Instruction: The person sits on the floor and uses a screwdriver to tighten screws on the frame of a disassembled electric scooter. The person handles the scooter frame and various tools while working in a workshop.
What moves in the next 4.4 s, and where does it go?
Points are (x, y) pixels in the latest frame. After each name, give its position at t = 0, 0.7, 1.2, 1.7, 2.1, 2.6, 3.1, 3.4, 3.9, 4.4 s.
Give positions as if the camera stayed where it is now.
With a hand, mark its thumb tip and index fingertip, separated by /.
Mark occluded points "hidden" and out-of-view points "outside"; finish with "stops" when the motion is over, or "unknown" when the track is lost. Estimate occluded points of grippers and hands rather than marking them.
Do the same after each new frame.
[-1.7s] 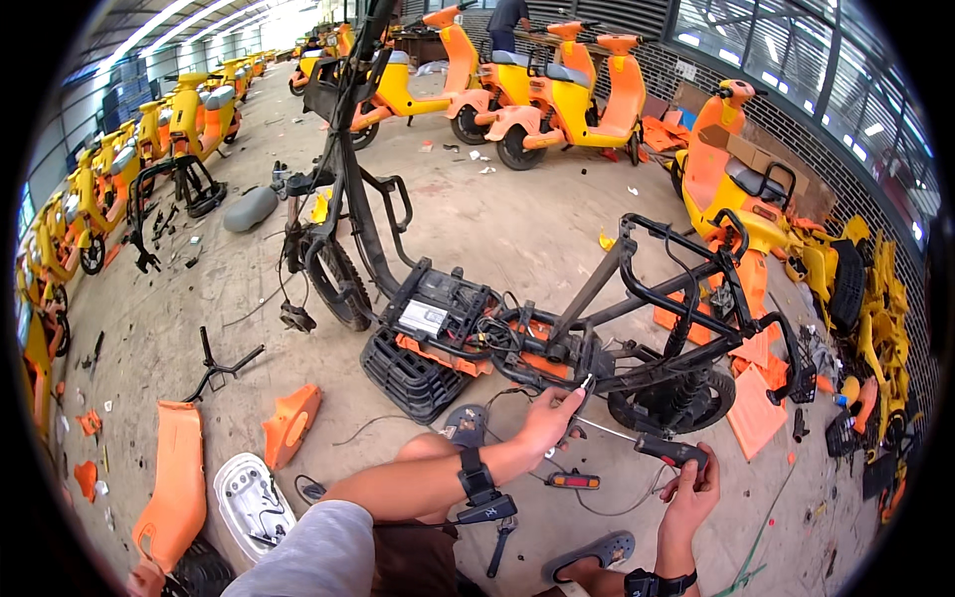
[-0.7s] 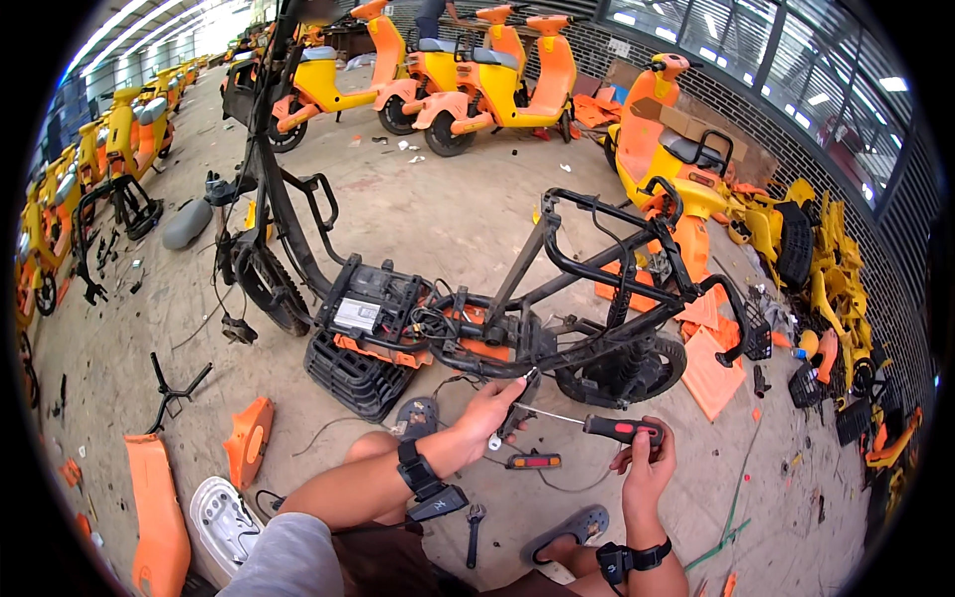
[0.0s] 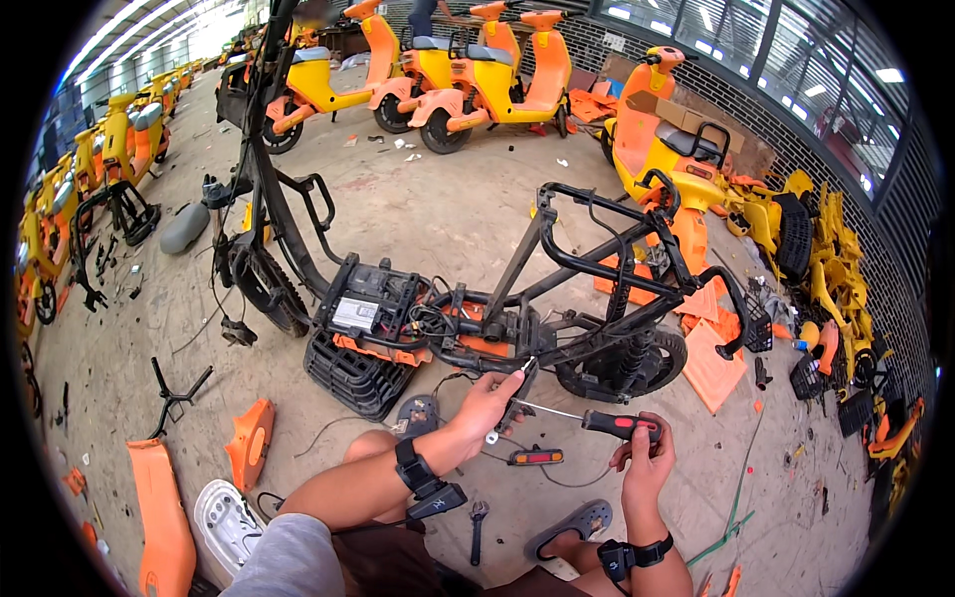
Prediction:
left hand: (521, 372)/(518, 388) (520, 371)/(519, 389) (520, 370)/(519, 385) (518, 370)/(520, 388) (517, 368)/(516, 384) (519, 368)/(515, 379) (517, 366)/(512, 375) stops

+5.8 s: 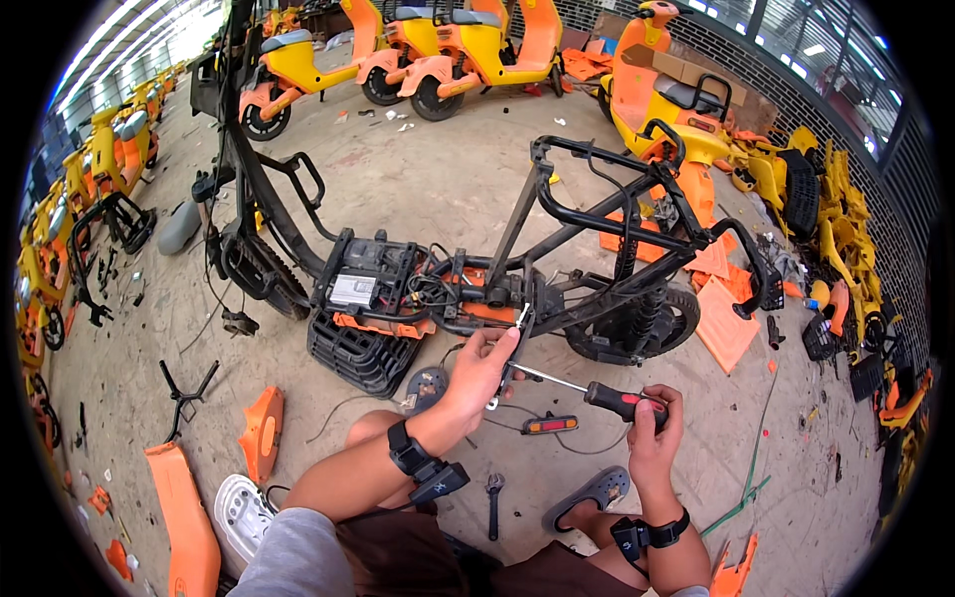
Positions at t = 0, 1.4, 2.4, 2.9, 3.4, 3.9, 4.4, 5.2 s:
left hand: (513, 329)/(511, 340) (516, 331)/(514, 338) (513, 328)/(512, 335) (516, 326)/(522, 338) (511, 322)/(535, 334) (513, 324)/(535, 336) (523, 327)/(534, 342) (518, 327)/(523, 342)
right hand: (639, 405)/(648, 390) (642, 402)/(645, 395) (640, 404)/(644, 391) (664, 392)/(652, 396) (676, 403)/(665, 402) (677, 409)/(667, 403) (665, 408)/(665, 400) (657, 407)/(662, 387)

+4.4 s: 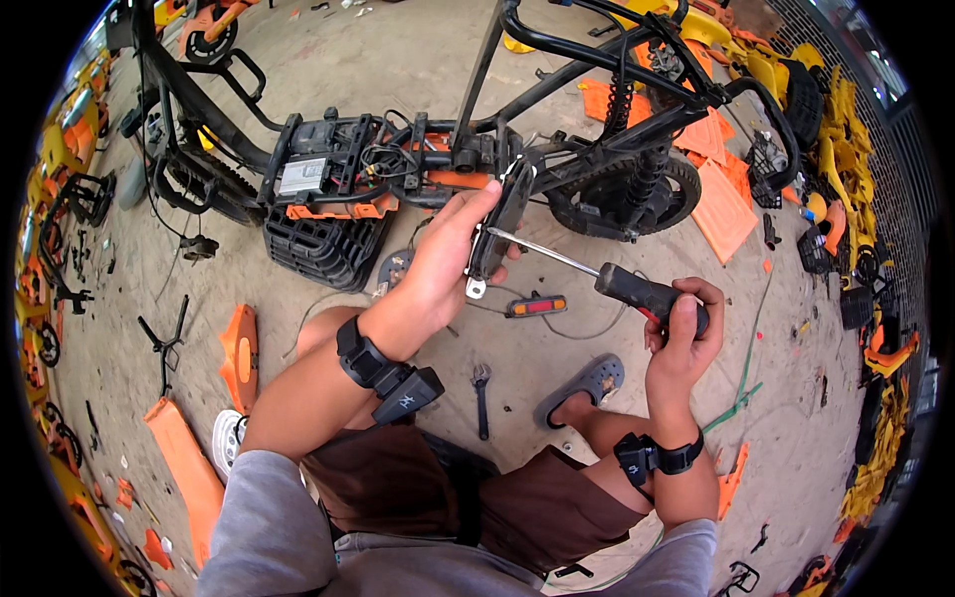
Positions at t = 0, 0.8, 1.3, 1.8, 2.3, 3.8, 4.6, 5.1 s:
black and red screwdriver: (606, 279) (593, 274) (592, 270) (597, 267) stops
right hand: (680, 296)/(677, 285) (669, 292)/(673, 267) (665, 290)/(670, 259) (671, 290)/(682, 250) (682, 288)/(690, 244) (691, 281)/(683, 244) (681, 279)/(697, 239) (694, 278)/(698, 240)

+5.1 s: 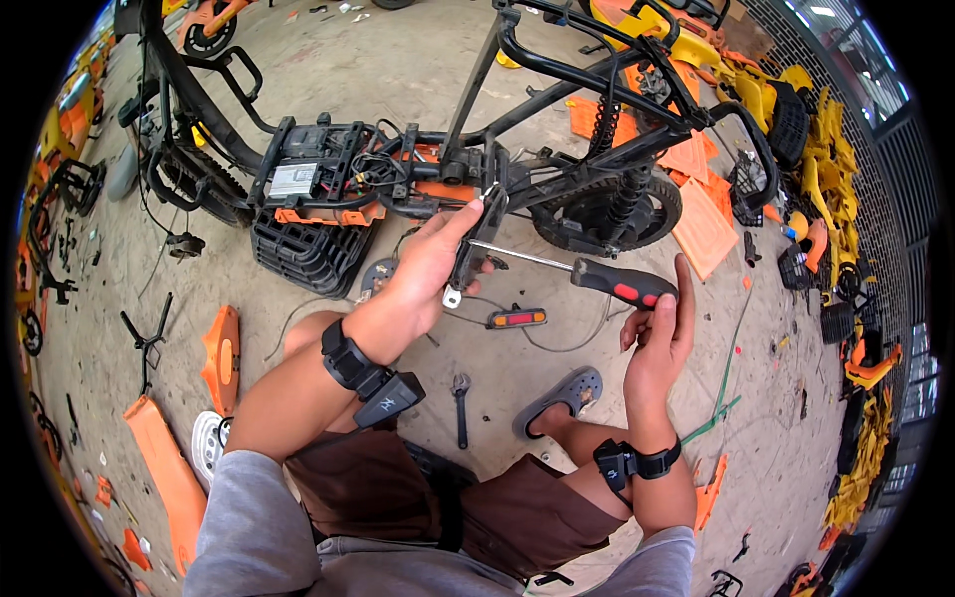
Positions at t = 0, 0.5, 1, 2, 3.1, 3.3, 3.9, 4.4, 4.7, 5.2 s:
right hand: (673, 293)/(678, 257) (668, 300)/(673, 262) (664, 300)/(682, 263) (659, 304)/(665, 263) (652, 305)/(645, 274) (650, 304)/(632, 286) (645, 299)/(656, 263) (638, 302)/(647, 267) stops

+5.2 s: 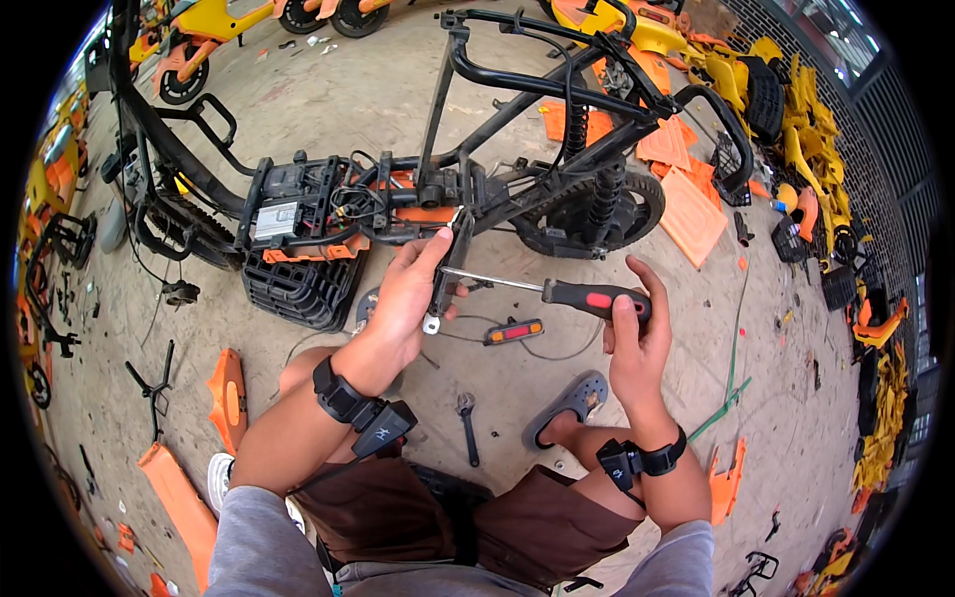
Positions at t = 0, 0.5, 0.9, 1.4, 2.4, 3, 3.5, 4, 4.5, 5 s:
black and red screwdriver: (551, 291) (550, 290) (546, 289) (549, 287) (547, 288) (557, 293) (553, 288) (557, 291) (569, 320) (556, 314)
right hand: (620, 303)/(630, 264) (613, 302)/(623, 265) (614, 294)/(616, 266) (615, 295)/(626, 264) (615, 297)/(619, 272) (626, 290)/(617, 277) (621, 295)/(623, 273) (643, 279)/(627, 272) (661, 291)/(639, 297) (644, 292)/(627, 296)

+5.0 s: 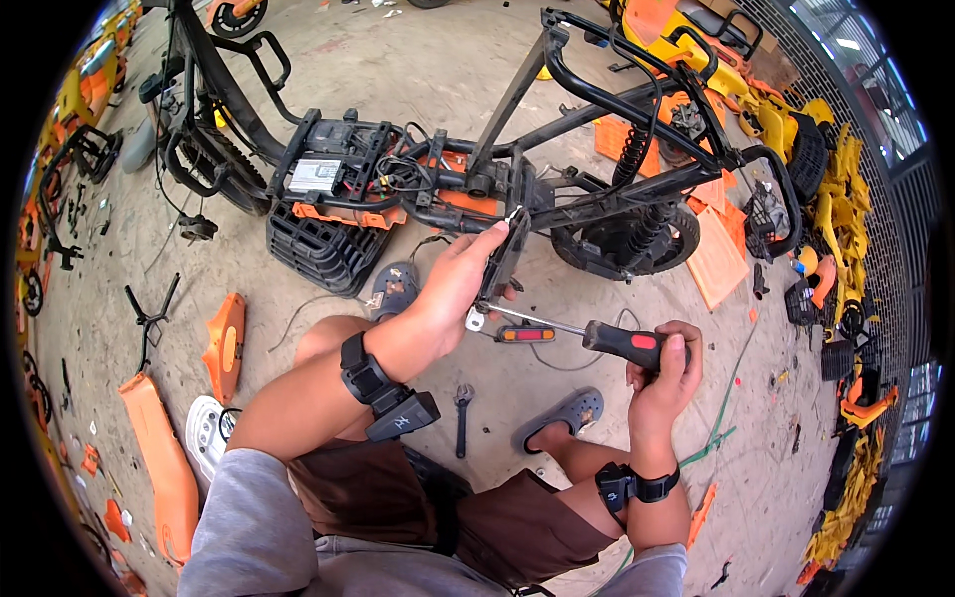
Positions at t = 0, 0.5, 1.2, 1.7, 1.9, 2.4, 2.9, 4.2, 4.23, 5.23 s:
right hand: (679, 333)/(660, 331) (659, 332)/(651, 322) (670, 336)/(666, 304) (664, 340)/(661, 305) (655, 335)/(654, 310) (657, 338)/(654, 312) (663, 341)/(667, 304) (659, 333)/(661, 301) (659, 331)/(658, 302) (649, 343)/(670, 301)

